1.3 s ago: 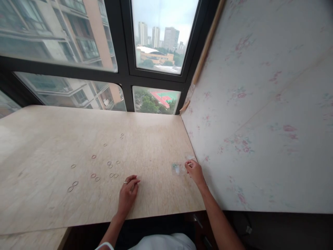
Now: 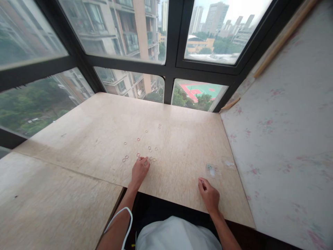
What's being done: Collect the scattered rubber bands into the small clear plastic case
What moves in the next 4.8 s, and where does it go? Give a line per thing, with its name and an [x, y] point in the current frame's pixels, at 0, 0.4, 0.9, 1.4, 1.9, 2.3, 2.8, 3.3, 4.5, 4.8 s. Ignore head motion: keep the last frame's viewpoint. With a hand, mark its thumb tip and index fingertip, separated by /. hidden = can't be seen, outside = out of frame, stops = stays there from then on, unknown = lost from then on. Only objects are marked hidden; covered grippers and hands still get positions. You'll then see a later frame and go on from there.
yellowish rubber band: [151, 159] [152, 159] [156, 165] [184, 172] [210, 169] [219, 166] hidden hidden hidden hidden
tan rubber band: [141, 158] [141, 158] [141, 158] [141, 158] [141, 158] [141, 158] [141, 158] [141, 158] [150, 162] [178, 162]
left hand: [148, 161]/[149, 158] [151, 159]/[150, 162] [155, 165]/[154, 167] [183, 170]/[182, 171] [211, 169]/[209, 168] [216, 166]/[220, 167] [184, 171]/[187, 170] [167, 174]/[170, 174] stops
right hand: [201, 181]/[199, 179] [201, 181]/[199, 179] [202, 180]/[200, 178] [202, 180]/[199, 178] [202, 181]/[198, 179] [204, 182]/[199, 181] [203, 183]/[198, 181] [188, 174]/[186, 172] [152, 164]/[151, 164] [179, 160]/[181, 161]

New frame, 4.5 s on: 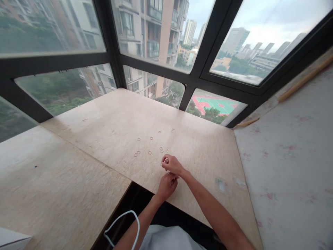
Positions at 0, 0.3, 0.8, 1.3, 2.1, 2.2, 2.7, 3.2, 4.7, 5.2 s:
tan rubber band: [162, 162] [190, 168] [231, 184] [232, 183] hidden hidden hidden hidden hidden hidden
brown rubber band: [135, 155] [135, 155] [135, 155] [135, 155] [135, 155] [135, 155] [137, 163] [161, 168] hidden hidden
left hand: [174, 180]/[179, 179] [175, 179]/[179, 179] [178, 177]/[180, 178] [178, 177]/[179, 178] [134, 158]/[133, 153] [135, 156]/[134, 154] [136, 163]/[135, 164] [162, 168]/[160, 168] [200, 173]/[203, 172] [178, 181]/[181, 181]
right hand: [163, 164]/[163, 164] [191, 166]/[193, 167] [232, 182]/[232, 186] [233, 185]/[230, 184] [206, 189]/[204, 188] [206, 189]/[204, 188] [206, 189]/[204, 188] [208, 189]/[204, 187] [208, 191]/[204, 189] [201, 178]/[198, 178]

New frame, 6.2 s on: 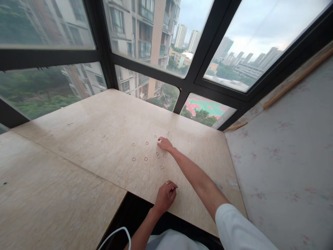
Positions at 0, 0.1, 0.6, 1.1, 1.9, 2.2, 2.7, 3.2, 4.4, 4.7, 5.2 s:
small tan rubber band: [168, 135] [168, 135] [167, 136] [169, 148] [217, 178] [233, 188] [232, 186] hidden hidden hidden hidden
yellowish rubber band: [161, 167] [161, 167] [161, 167] [161, 167] [161, 167] [161, 167] [161, 167] [161, 167] [168, 170] [190, 175] [217, 183]
left hand: [173, 189]/[177, 189] [172, 190]/[177, 189] [173, 189]/[177, 188] [172, 187]/[177, 187] [176, 187]/[178, 187] [177, 187]/[178, 187] [177, 188]/[177, 188] [170, 182]/[171, 182] [168, 168]/[168, 169] [192, 175]/[190, 176] [217, 183]/[216, 184]
right hand: [155, 145]/[157, 142] [161, 142]/[162, 139] [166, 141]/[167, 138] [168, 146]/[168, 147] [220, 178]/[215, 179] [236, 188]/[229, 189] [233, 186]/[227, 184] [199, 196]/[195, 194] [202, 192]/[197, 190] stops

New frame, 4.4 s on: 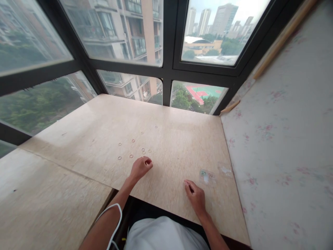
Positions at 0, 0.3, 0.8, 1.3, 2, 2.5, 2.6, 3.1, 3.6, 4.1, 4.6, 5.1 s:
yellowish rubber band: [152, 165] [172, 168] [201, 174] hidden hidden hidden hidden hidden hidden hidden hidden hidden
yellowish rubber band: [150, 151] [150, 151] [150, 151] [150, 151] [150, 151] [151, 153] [153, 155] [175, 159] [202, 171] [206, 175] hidden hidden
left hand: [150, 163]/[151, 164] [172, 168]/[171, 169] [201, 173]/[201, 175] [187, 171]/[187, 172] [162, 174]/[164, 175] [160, 176]/[162, 177] [161, 176]/[162, 178] [161, 177]/[162, 179] [162, 176]/[163, 177] [161, 175]/[161, 176] [141, 156]/[140, 152] [144, 155]/[144, 157]
right hand: [187, 183]/[184, 182] [187, 182]/[183, 181] [188, 182]/[185, 182] [189, 182]/[184, 180] [155, 156]/[154, 152] [150, 154]/[152, 152] [150, 154]/[153, 153] [175, 157]/[177, 159] [202, 171]/[204, 173] [207, 177]/[206, 176] [184, 189]/[182, 188] [184, 188]/[182, 187]

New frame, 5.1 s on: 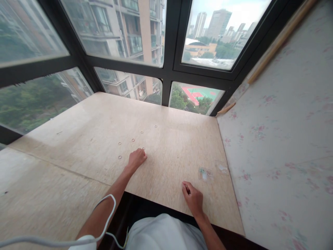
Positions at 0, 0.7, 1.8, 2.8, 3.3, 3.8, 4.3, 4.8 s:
tan rubber band: [145, 153] [173, 161] hidden hidden hidden hidden hidden hidden
small tan rubber band: [142, 132] [142, 132] [142, 132] [141, 133] [151, 140] [186, 157] [205, 175] [209, 173]
left hand: [144, 154]/[144, 156] [174, 160]/[172, 162] [167, 168]/[169, 166] [151, 164]/[153, 163] [151, 164]/[154, 163] [153, 165]/[155, 165] [156, 167]/[156, 166] [156, 167]/[156, 165]
right hand: [184, 185]/[182, 184] [185, 184]/[182, 183] [188, 185]/[184, 184] [140, 137]/[142, 134] [148, 141]/[149, 139] [183, 157]/[185, 158] [206, 177]/[205, 178] [211, 177]/[208, 174]

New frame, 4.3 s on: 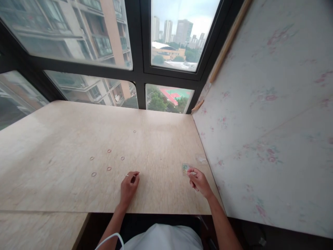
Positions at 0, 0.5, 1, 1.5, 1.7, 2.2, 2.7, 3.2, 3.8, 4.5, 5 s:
olive-brown rubber band: [92, 158] [92, 158] [91, 159] [90, 159] [90, 160] [114, 154] [173, 164] [186, 167] hidden hidden hidden
left hand: [138, 175]/[139, 174] [138, 175]/[139, 174] [94, 159]/[95, 158] [89, 160]/[90, 161] [90, 161]/[88, 162] [112, 153]/[109, 155] [173, 163]/[169, 161] [186, 169]/[187, 167] [148, 169]/[149, 168] [135, 173]/[137, 172] [136, 176]/[138, 175]
right hand: [188, 173]/[188, 174] [192, 171]/[190, 170] [177, 183]/[175, 181] [178, 182]/[177, 181] [178, 182]/[177, 181] [178, 181]/[176, 180] [179, 180]/[175, 179] [179, 180]/[176, 180] [178, 179]/[174, 178] [120, 161]/[120, 159] [127, 161]/[126, 161]

